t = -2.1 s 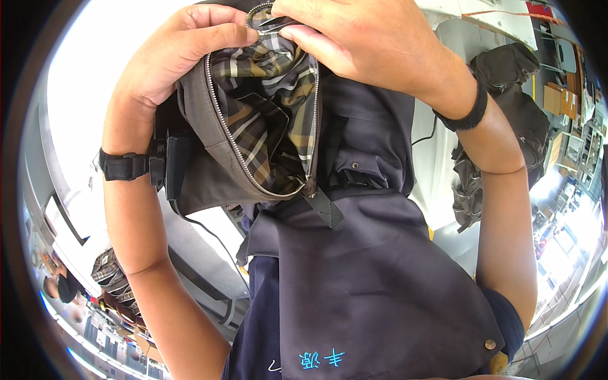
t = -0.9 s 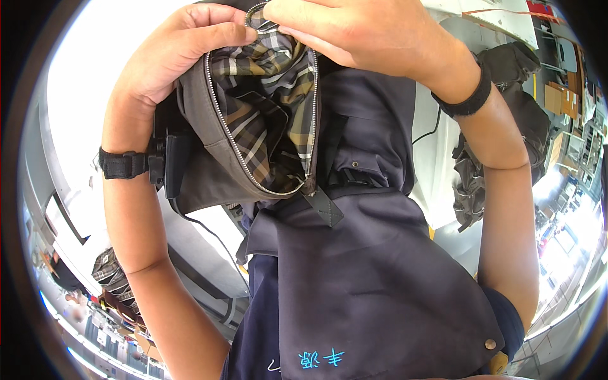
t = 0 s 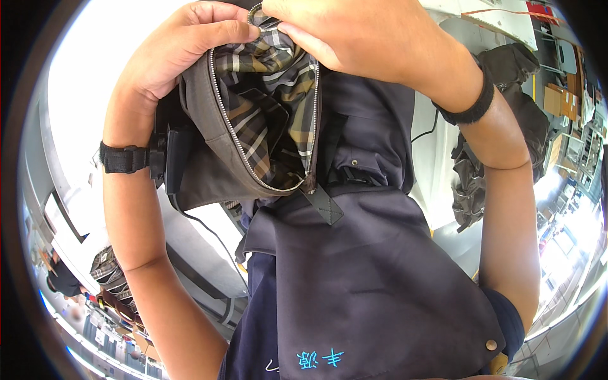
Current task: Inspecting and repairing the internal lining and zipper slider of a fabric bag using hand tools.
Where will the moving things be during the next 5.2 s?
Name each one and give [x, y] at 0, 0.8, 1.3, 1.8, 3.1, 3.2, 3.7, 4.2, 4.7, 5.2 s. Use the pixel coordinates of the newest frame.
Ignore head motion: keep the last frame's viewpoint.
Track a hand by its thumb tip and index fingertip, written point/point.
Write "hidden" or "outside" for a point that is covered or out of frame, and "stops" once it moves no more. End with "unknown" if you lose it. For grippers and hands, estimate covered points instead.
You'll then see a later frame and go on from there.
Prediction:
blue-handled thread snips: hidden [294, 12] [306, 17] [309, 18] [301, 13] [305, 13] [308, 26] [317, 28] [310, 24] [301, 26]
left hand: [252, 33]/[258, 33] [248, 39]/[253, 40] [254, 35]/[254, 38] [257, 33]/[259, 36] [251, 36]/[254, 35] [256, 35]/[259, 37] [251, 43]/[256, 40] [233, 29]/[245, 29] [230, 31]/[247, 31] [243, 28]/[259, 30]
right hand: [296, 26]/[305, 17] [284, 31]/[271, 16] [298, 28]/[295, 15] [301, 27]/[298, 15] [295, 28]/[283, 16] [300, 27]/[290, 12] [282, 38]/[287, 21] [289, 37]/[292, 36] [303, 37]/[306, 9] [313, 36]/[327, 24]

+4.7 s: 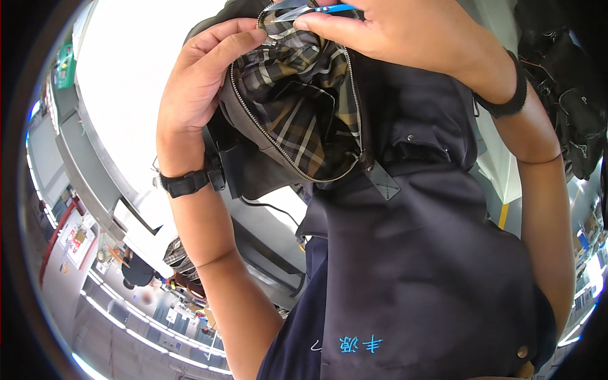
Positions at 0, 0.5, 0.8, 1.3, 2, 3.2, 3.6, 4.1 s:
dark fabric bag with plaid lining: [285, 103] [295, 102] [297, 102] stops
blue-handled thread snips: [316, 8] [308, 11] [309, 16] [302, 23] hidden hidden hidden [318, 7]
left hand: [248, 33]/[267, 27] [260, 26]/[279, 23] [267, 27]/[284, 24] [265, 29]/[279, 23] [262, 25]/[278, 21] [263, 27]/[278, 23] stops
right hand: [313, 22]/outside [324, 18]/[334, 3] [326, 20]/[333, 6] [326, 15]/[335, 8] [330, 18]/[333, 9] [320, 19]/[329, 4] [319, 22]/[332, 8] [324, 14]/[310, 3]

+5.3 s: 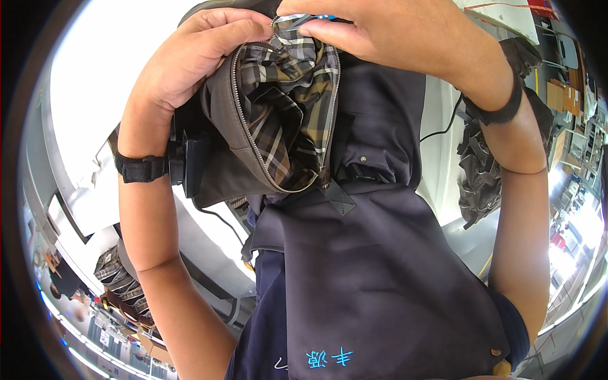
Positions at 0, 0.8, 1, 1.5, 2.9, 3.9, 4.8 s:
blue-handled thread snips: [313, 16] [313, 16] hidden hidden [326, 22] [317, 16] hidden
left hand: [252, 28]/[265, 27] [252, 29]/[266, 28] [252, 29]/[264, 29] [254, 33]/[266, 32] [256, 35]/[267, 33] [264, 35]/[277, 33] [263, 36]/[276, 34]
right hand: [318, 28]/[328, 13] [319, 29]/[328, 15] [318, 23]/[325, 13] [323, 24]/[323, 17] [314, 39]/[309, 26] [319, 33]/[320, 12] unknown

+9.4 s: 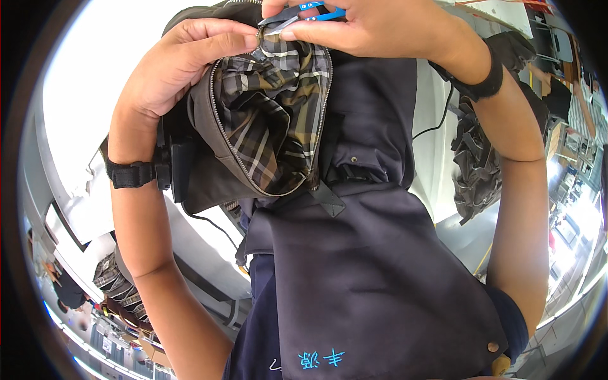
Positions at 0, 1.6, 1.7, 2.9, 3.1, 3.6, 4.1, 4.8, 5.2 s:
dark fabric bag with plaid lining: [254, 113] [252, 114] [253, 114] [250, 112] [254, 112] [267, 120] [266, 115] [255, 107] [255, 110]
blue-handled thread snips: [307, 12] [304, 18] [308, 18] [350, 23] [323, 51] [324, 42] [342, 48] [318, 48] [305, 47]
left hand: [246, 41]/[258, 39] [247, 42]/[260, 40] [246, 42]/[259, 40] [248, 42]/[260, 37] [266, 69]/[271, 51] [259, 74]/[264, 66] [282, 49]/[279, 65] [276, 34]/[284, 53] [275, 32]/[282, 53]
right hand: [299, 30]/[280, 10] [290, 35]/[274, 18] outside [304, 29]/[315, 18] [294, 61]/[301, 34] [295, 57]/[302, 52] [322, 54]/[323, 38] [313, 58]/[289, 34] [322, 49]/[297, 29]

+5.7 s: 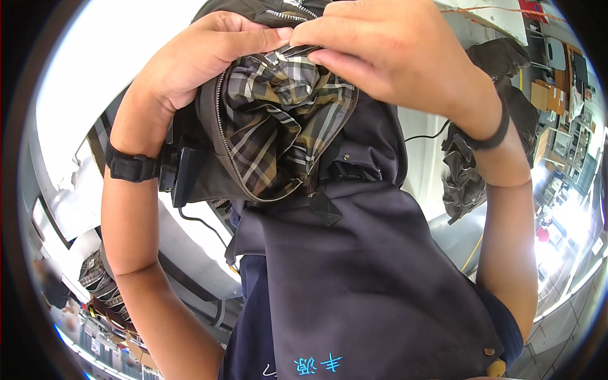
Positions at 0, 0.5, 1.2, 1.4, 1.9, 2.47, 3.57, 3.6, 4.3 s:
dark fabric bag with plaid lining: [261, 112] [257, 111] [256, 113] [258, 110] [261, 110] [263, 125] [163, 20] [166, 20] [231, 2]
blue-handled thread snips: [312, 49] [325, 40] [319, 44] [321, 40] [353, 16] [362, 71] outside outside outside
left hand: [290, 36]/[290, 54] [286, 37]/[290, 59] [280, 38]/[287, 59] [284, 37]/[290, 58] [287, 67]/[286, 68] [287, 65]/[283, 74] unknown
right hand: [332, 56]/[306, 32] [314, 60]/[293, 38] [307, 53]/[295, 35] [308, 63]/[301, 50] [347, 20]/[336, 22] [323, 76]/[328, 59] outside outside outside

